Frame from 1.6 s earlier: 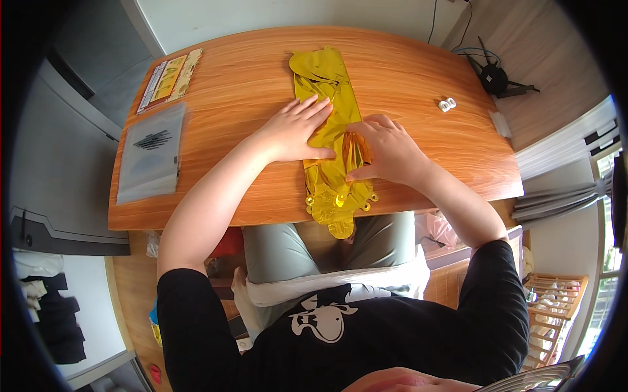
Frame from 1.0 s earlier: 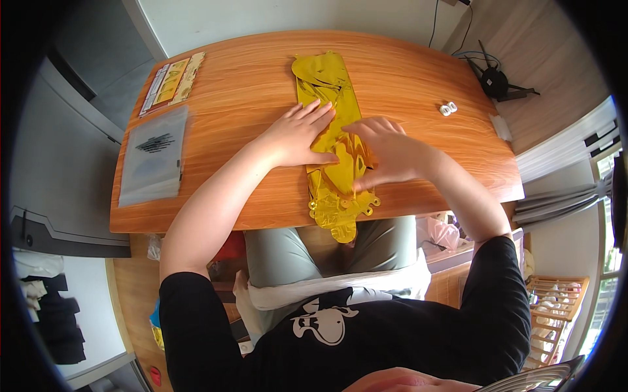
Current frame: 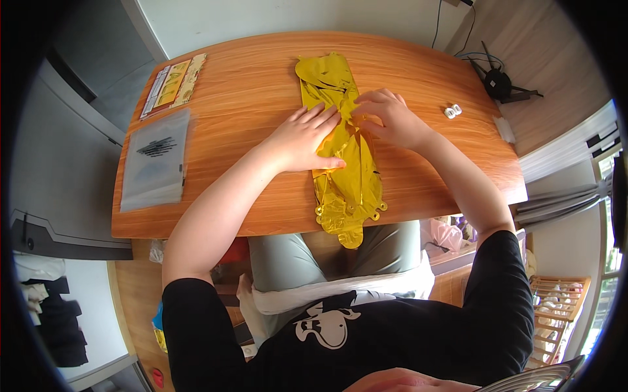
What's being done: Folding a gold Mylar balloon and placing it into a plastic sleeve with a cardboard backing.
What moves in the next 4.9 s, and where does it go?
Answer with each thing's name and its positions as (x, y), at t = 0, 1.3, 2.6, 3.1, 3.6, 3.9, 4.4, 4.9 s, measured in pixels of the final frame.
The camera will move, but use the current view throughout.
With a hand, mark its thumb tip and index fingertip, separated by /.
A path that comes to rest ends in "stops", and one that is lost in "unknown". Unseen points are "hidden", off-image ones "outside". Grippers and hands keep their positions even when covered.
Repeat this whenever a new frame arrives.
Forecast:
gold Mylar balloon: (341, 145) (343, 150) (342, 191) (343, 195) (342, 199) stops
left hand: (341, 165)/(335, 112) (334, 166)/(337, 112) (314, 224)/(343, 208) (310, 219)/(341, 209) (307, 219)/(345, 210) (308, 220)/(344, 210) (307, 222)/(347, 206) (309, 226)/(342, 213)
right hand: (363, 122)/(354, 108) (378, 180)/(360, 170) (372, 229)/(363, 220) (377, 228)/(370, 217) (380, 225)/(371, 216) (379, 227)/(369, 216) (367, 232)/(357, 223) (370, 234)/(359, 224)

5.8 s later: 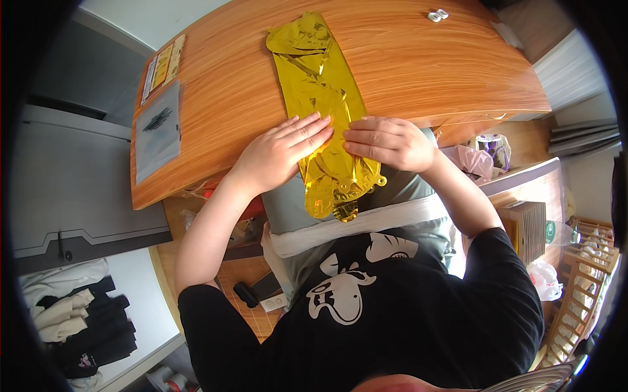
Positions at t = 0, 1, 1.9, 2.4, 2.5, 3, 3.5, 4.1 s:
gold Mylar balloon: (326, 113) (327, 109) (321, 100) (317, 73) (318, 74) (318, 71) (317, 71) (323, 72)
left hand: (301, 149)/(330, 129) (297, 157)/(321, 130) (294, 138)/(298, 119) (304, 92)/(297, 109) (304, 96)/(294, 103) (344, 160)/(340, 126) stops
right hand: (369, 152)/(351, 141) (378, 145)/(354, 134) (367, 124)/(350, 106) (342, 97)/(346, 99) (342, 96)/(348, 100) (343, 97)/(349, 97) (344, 98)/(351, 100) (368, 117)/(370, 89)

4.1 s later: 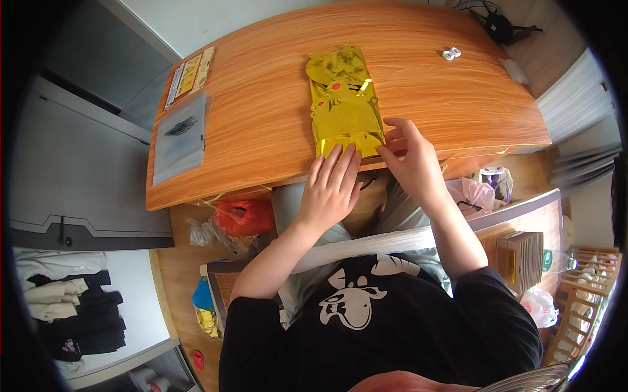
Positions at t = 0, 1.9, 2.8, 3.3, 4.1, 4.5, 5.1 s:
gold Mylar balloon: (344, 104) (351, 103) (348, 116) (348, 115) (348, 122) stops
left hand: (358, 184)/(356, 154) (360, 177)/(370, 152) (331, 184)/(338, 178) (342, 182)/(322, 135) (328, 178)/(329, 139) (328, 176)/(329, 142) (324, 170)/(333, 140)
right hand: (381, 149)/(386, 123) (398, 163)/(395, 154) (401, 169)/(403, 163) (392, 172)/(395, 123) (385, 158)/(369, 119) (384, 155)/(366, 118) (382, 149)/(364, 120)

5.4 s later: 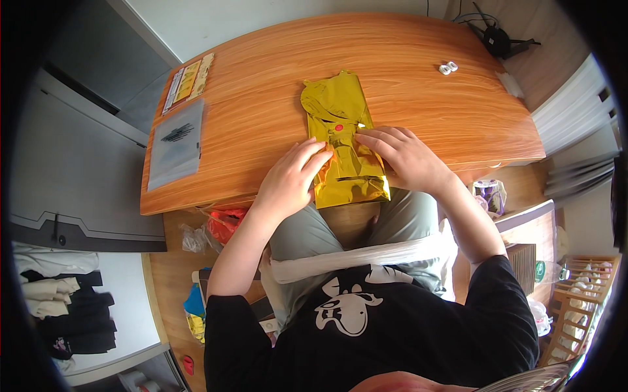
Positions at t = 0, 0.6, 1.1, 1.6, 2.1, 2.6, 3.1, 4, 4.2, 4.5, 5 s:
gold Mylar balloon: (344, 139) (345, 133) (346, 152) (344, 138) (338, 116) (333, 120) (333, 121) (341, 120) (342, 119) (337, 120) (336, 123)
left hand: (317, 182)/(329, 153) (311, 169)/(327, 151) (314, 185)/(327, 166) (315, 171)/(316, 163) (311, 147)/(291, 111) (314, 153)/(296, 115) (347, 141)/(345, 100) unknown
right hand: (376, 165)/(359, 137) (380, 155)/(366, 140) (377, 174)/(366, 153) (380, 163)/(370, 145) (362, 126)/(370, 116) (356, 124)/(365, 113) (356, 125)/(367, 115) (383, 140)/(386, 110) (370, 132)/(362, 92) (369, 147)/(358, 102) (374, 153)/(357, 101)

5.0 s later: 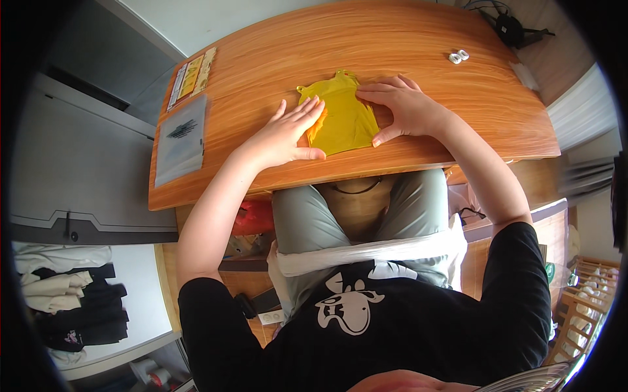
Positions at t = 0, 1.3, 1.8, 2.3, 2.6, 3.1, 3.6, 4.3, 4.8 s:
gold Mylar balloon: (339, 116) (337, 118) (336, 147) (330, 138) (345, 134) (351, 140) stops
left hand: (322, 158)/(322, 101) (371, 174)/(358, 108) (313, 176)/(328, 143) (315, 111)/(318, 80) (338, 110)/(343, 82) (351, 129)/(356, 94) (353, 131)/(353, 92) unknown
right hand: (380, 147)/(362, 92) (388, 155)/(357, 100) (368, 163)/(359, 142) (358, 129)/(356, 97) (367, 122)/(372, 94) (376, 104)/(366, 91) (376, 105)/(363, 97) stops

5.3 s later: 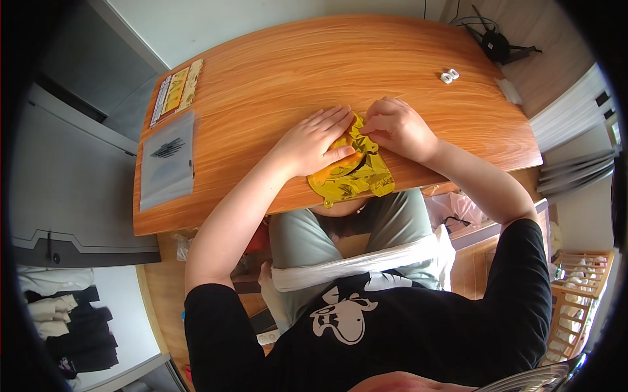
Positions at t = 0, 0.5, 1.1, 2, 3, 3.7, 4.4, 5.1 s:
gold Mylar balloon: (349, 163) (349, 163) (349, 163) (352, 166) (353, 170) (348, 162) (346, 157) (344, 174)
right hand: (374, 135)/(367, 129) (370, 134)/(363, 128) (370, 136)/(363, 128) (375, 143)/(361, 137) (386, 159)/(374, 150) (371, 146)/(365, 139) (356, 148)/(351, 133) (363, 166)/(352, 153)

